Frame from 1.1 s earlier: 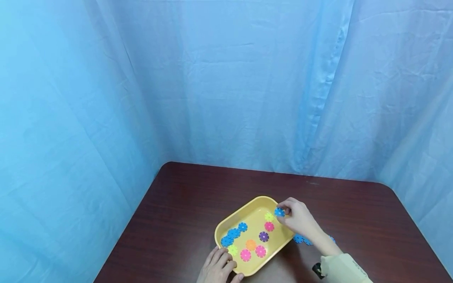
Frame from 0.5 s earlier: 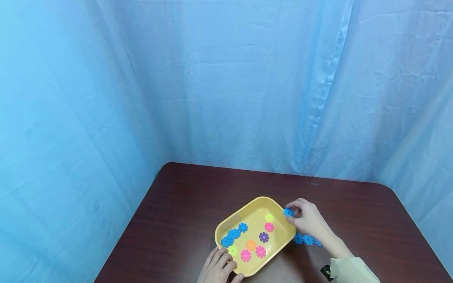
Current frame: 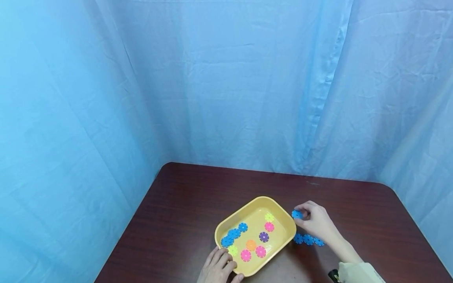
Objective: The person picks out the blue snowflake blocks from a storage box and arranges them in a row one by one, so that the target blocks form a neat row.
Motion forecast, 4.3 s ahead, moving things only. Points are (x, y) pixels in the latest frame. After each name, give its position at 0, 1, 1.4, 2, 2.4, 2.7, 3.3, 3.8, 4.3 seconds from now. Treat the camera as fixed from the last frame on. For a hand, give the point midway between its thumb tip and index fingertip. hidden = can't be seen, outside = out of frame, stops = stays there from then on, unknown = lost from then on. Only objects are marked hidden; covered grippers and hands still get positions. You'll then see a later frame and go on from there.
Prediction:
blue snowflake block: (297, 215) (314, 220) (320, 223) (331, 228) (337, 234) (341, 238) (341, 241) stops
right hand: (297, 213) (314, 219) (320, 222) (331, 226) (336, 231) (341, 235) (341, 239) (341, 236) (335, 225)

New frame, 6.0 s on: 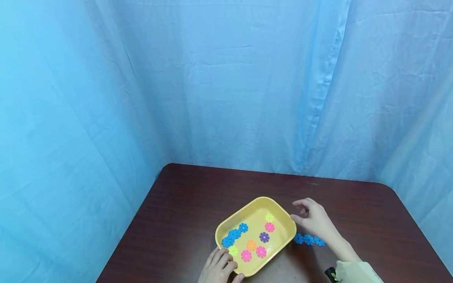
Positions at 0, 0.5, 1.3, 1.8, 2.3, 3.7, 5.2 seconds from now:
right hand: (295, 209) (284, 209) (271, 210) (264, 213) (257, 217) (246, 226) (246, 225)

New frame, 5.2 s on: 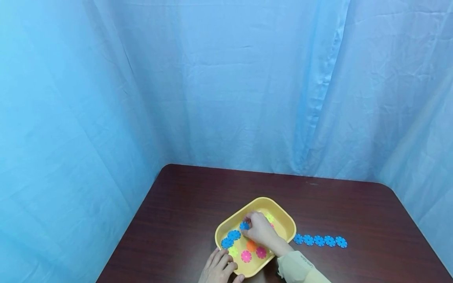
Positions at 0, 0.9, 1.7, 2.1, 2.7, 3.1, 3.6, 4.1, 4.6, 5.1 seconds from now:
blue snowflake block: (244, 226) (248, 220) (256, 219) (261, 217) (270, 217) (278, 215) (288, 216) (299, 217) (306, 220) (316, 223)
right hand: (246, 226) (249, 221) (257, 218) (262, 217) (270, 216) (279, 215) (289, 214) (299, 216) (306, 219) (317, 222)

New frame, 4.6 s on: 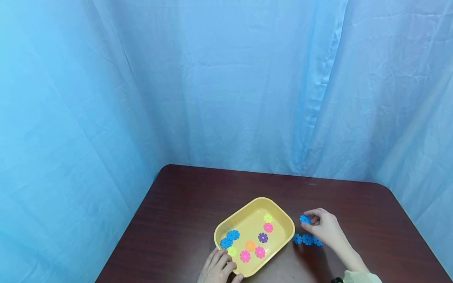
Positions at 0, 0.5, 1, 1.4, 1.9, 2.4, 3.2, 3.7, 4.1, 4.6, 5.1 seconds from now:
blue snowflake block: (305, 219) (314, 223) (324, 225) (333, 228) (341, 232) (348, 238) (350, 242) stops
right hand: (305, 219) (315, 221) (325, 223) (333, 226) (341, 230) (347, 236) (351, 239) (351, 238) (347, 233) (336, 226) (324, 222)

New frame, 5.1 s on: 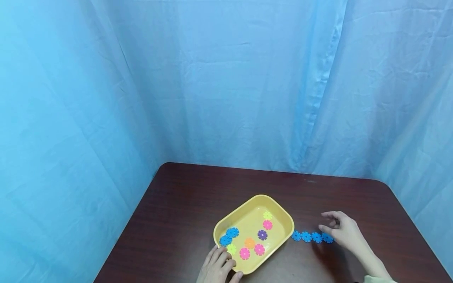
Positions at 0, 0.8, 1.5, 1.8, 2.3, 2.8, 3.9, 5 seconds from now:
right hand: (323, 219) (304, 215) (288, 213) (282, 214) (276, 215) (271, 217) (260, 222) (244, 225)

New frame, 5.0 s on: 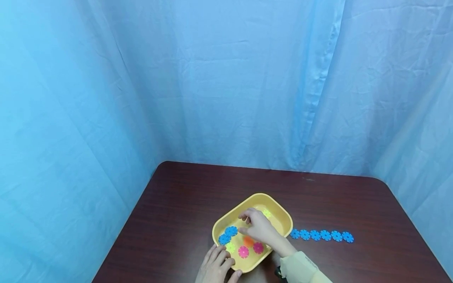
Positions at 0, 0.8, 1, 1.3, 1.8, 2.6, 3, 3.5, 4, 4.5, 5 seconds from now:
blue snowflake block: (231, 231) (231, 231) (231, 231) (231, 231) (231, 232) (231, 229) (231, 228) (235, 226) (242, 224) (251, 221) (260, 218)
right hand: (243, 223) (234, 229) (233, 230) (232, 231) (232, 232) (234, 227) (233, 227) (238, 225) (244, 224) (252, 221) (262, 218)

